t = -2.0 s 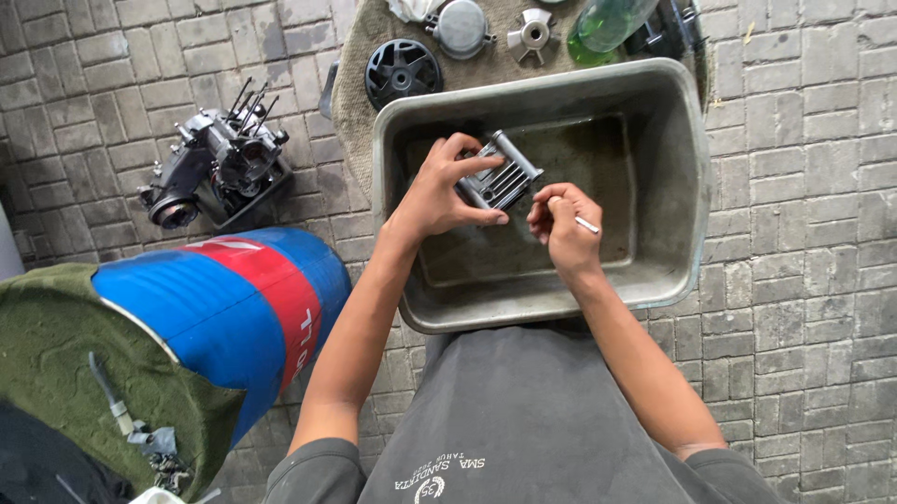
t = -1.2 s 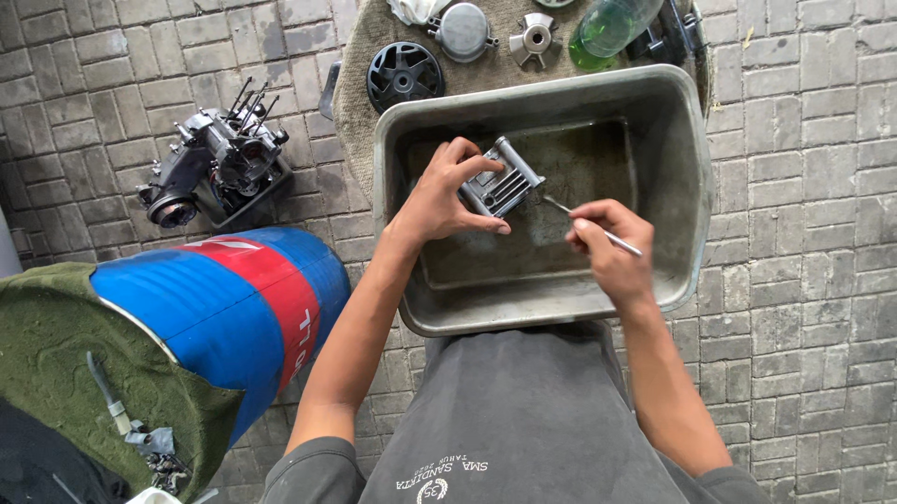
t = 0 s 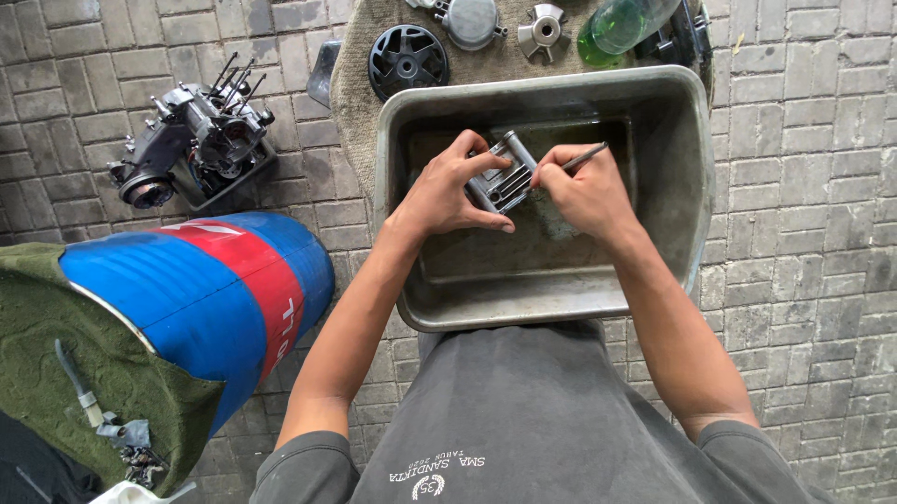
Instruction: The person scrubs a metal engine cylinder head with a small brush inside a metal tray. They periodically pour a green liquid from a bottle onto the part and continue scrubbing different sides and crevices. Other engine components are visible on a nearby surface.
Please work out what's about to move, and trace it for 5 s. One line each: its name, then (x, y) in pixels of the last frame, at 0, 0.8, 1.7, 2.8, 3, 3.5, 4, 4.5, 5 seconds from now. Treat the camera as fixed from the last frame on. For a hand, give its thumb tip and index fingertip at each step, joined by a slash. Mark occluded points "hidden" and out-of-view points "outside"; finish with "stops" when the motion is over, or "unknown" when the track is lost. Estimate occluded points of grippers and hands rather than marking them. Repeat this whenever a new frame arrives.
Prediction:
finned metal engine cylinder: (499, 175) (515, 174) (513, 162) (513, 161) (514, 160) (513, 164) (513, 160) (511, 163) (501, 165)
small thin brush: (569, 167) (570, 182) (574, 175) (555, 155) (560, 147) (553, 174) (556, 156) (563, 155) (573, 204)
left hand: (512, 232)/(511, 167) (523, 231)/(515, 167) (525, 213)/(509, 154) (528, 212)/(512, 153) (528, 211)/(513, 152) (527, 216)/(514, 156) (526, 216)/(513, 153) (521, 215)/(512, 153) (490, 188)/(498, 135)
right hand: (545, 173)/(536, 187) (549, 196)/(551, 207) (555, 176)/(548, 192) (540, 160)/(534, 167) (550, 145)/(546, 157) (538, 183)/(540, 201) (544, 161)/(545, 163) (552, 154)/(540, 168) (558, 207)/(539, 196)

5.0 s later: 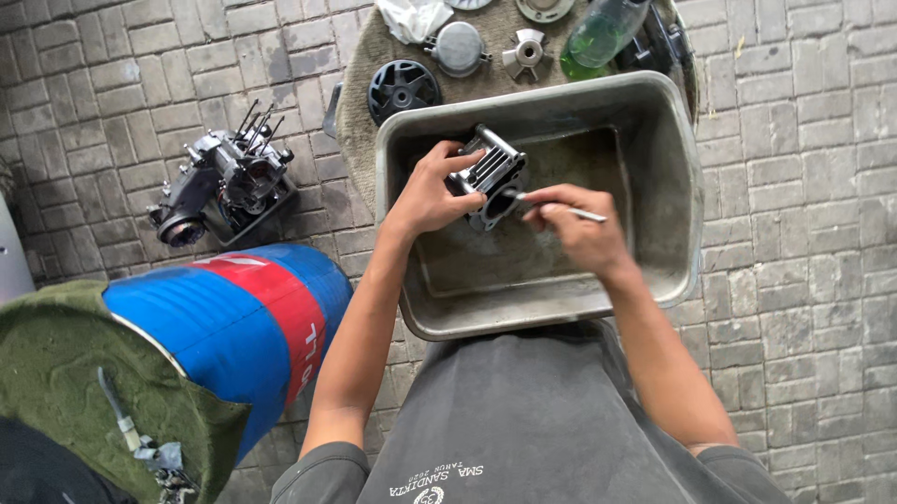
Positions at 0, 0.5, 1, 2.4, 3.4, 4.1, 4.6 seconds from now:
finned metal engine cylinder: (489, 176) (490, 176) (488, 175) (498, 189) (493, 188) (500, 199) (502, 202)
small thin brush: (558, 207) (531, 213) (529, 200) (561, 178) (526, 184) (551, 189) (558, 203)
left hand: (481, 199)/(485, 149) (484, 198)/(488, 150) (492, 200)/(489, 153) (488, 184)/(493, 156) (484, 165)/(490, 157) (493, 182)/(498, 162) (495, 189)/(500, 164)
right hand: (544, 211)/(525, 202) (518, 201)/(503, 199) (519, 187)/(504, 184) (551, 177)/(533, 172) (510, 181)/(507, 182) (537, 191)/(532, 187) (546, 206)/(541, 199)

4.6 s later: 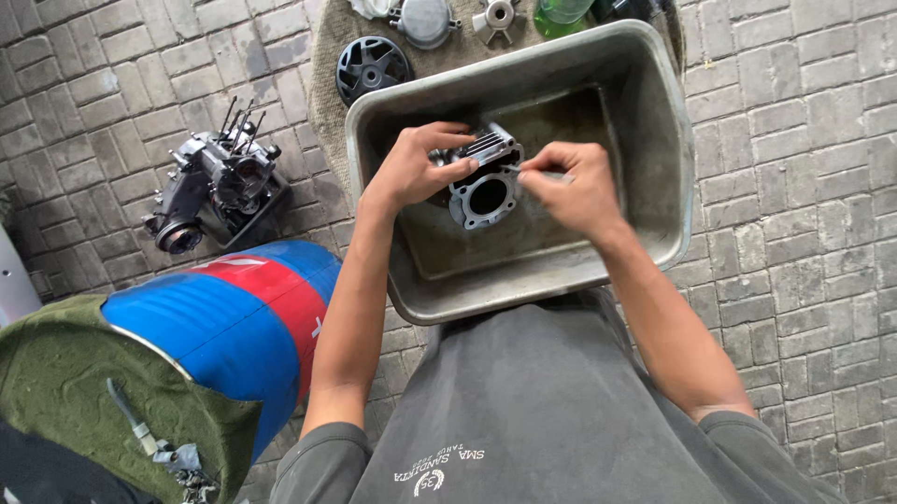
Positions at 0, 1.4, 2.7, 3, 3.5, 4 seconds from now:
small thin brush: (538, 172) (518, 177) (530, 176) (532, 175) (633, 128) (601, 125)
left hand: (472, 164)/(476, 137) (482, 168)/(483, 139) (486, 167)/(485, 140) (487, 167)/(486, 138) (480, 175)/(475, 145) (491, 167)/(475, 142)
right hand: (527, 177)/(520, 170) (502, 183)/(504, 177) (518, 177)/(511, 175) (518, 173)/(511, 172) (621, 131)/(617, 117) (594, 125)/(590, 117)

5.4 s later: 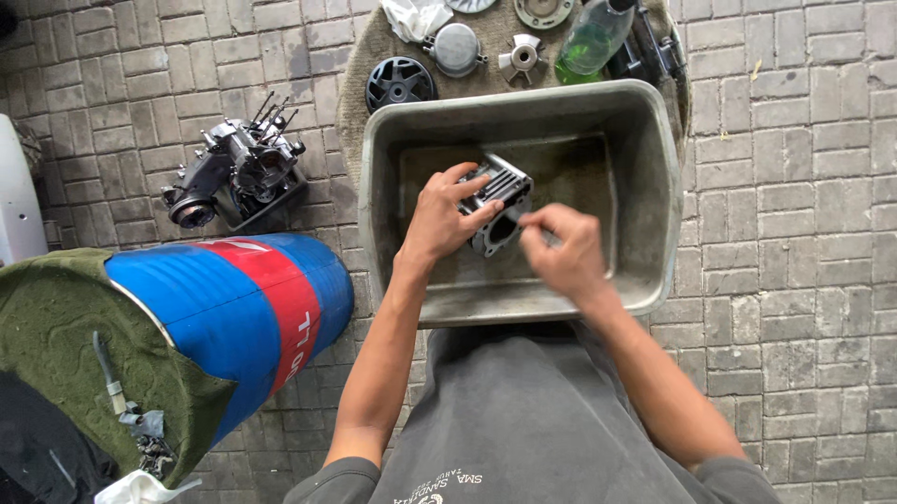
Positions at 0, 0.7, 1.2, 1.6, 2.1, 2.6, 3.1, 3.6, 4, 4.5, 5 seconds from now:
small thin brush: (538, 230) (524, 231) (597, 193) (609, 132) (606, 144) stops
clear bottle of green liquid with red nozzle: (593, 39) (593, 39) (593, 39) (593, 39) (587, 31) (623, 179) (598, 314) (601, 301) (608, 291) (613, 282) (611, 290)
right hand: (532, 226)/(519, 226) (516, 229)/(505, 228) (593, 195)/(586, 187) (603, 143)/(612, 146) (557, 48)/(619, 16) (632, 170)/(604, 175) (591, 276)/(570, 301) (575, 256)/(573, 295) (577, 247)/(580, 270) (584, 239)/(590, 265) (580, 249)/(582, 278)

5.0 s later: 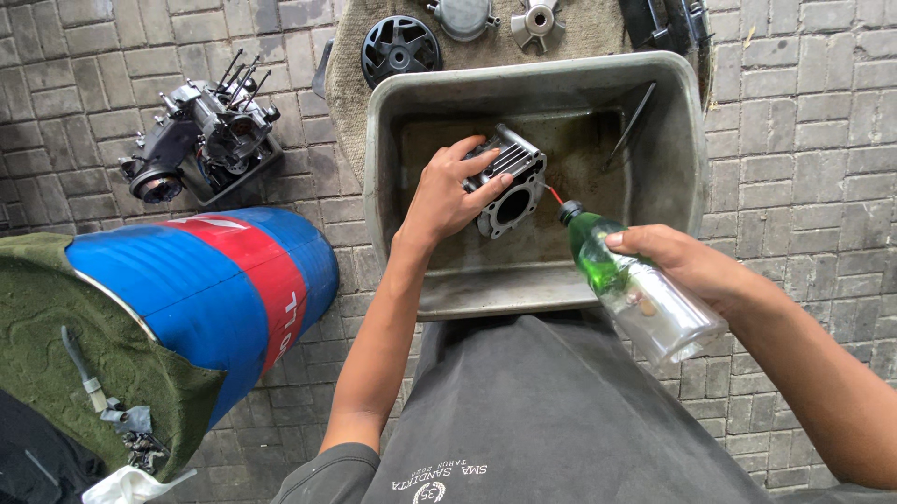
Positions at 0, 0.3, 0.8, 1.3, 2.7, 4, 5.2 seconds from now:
finned metal engine cylinder: (505, 181) (506, 180) (505, 181) (505, 181) (507, 178) (499, 189) (476, 164)
clear bottle of green liquid with red nozzle: (643, 286) (621, 312) (613, 315) (618, 293) (633, 261) (625, 5) (622, 7)
left hand: (506, 180)/(500, 156) (506, 180)/(501, 149) (505, 181)/(501, 150) (506, 179)/(501, 150) (506, 178)/(500, 149) (476, 201)/(546, 165) (485, 226)/(496, 132)
right hand: (609, 241)/(610, 271) (588, 271)/(583, 294) (576, 268)/(574, 293) (579, 247)/(570, 269) (610, 233)/(600, 243) (583, 41)/outside (487, 245)/(482, 189)

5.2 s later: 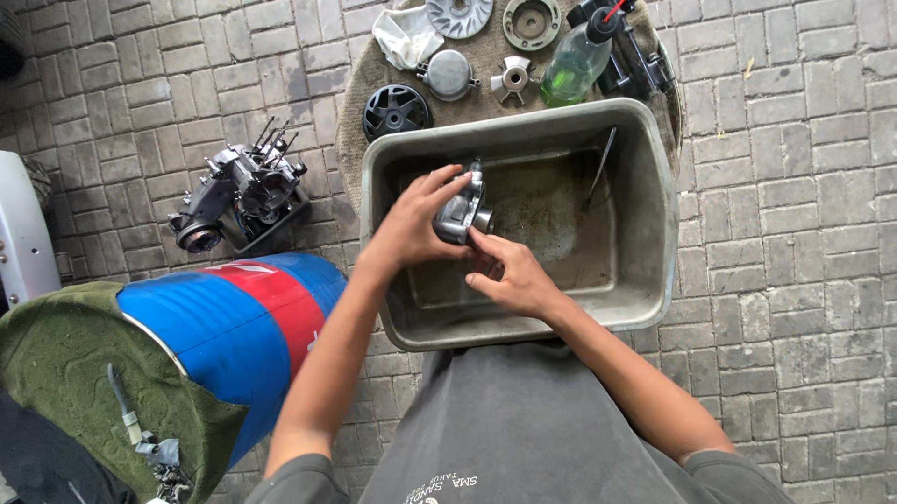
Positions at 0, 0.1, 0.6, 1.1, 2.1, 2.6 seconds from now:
small thin brush: (601, 165) (601, 165) (602, 156) (598, 175) (515, 222) (502, 240)
left hand: (470, 261)/(473, 177) (463, 248)/(477, 171) (455, 240)/(475, 180) (441, 229)/(461, 178) (452, 223)/(453, 187) (463, 227)/(459, 187)
right hand: (472, 277)/(466, 227) (473, 279)/(461, 230) (586, 167)/(609, 171) (592, 176)/(589, 176) (511, 221)/(500, 214) (496, 241)/(486, 237)

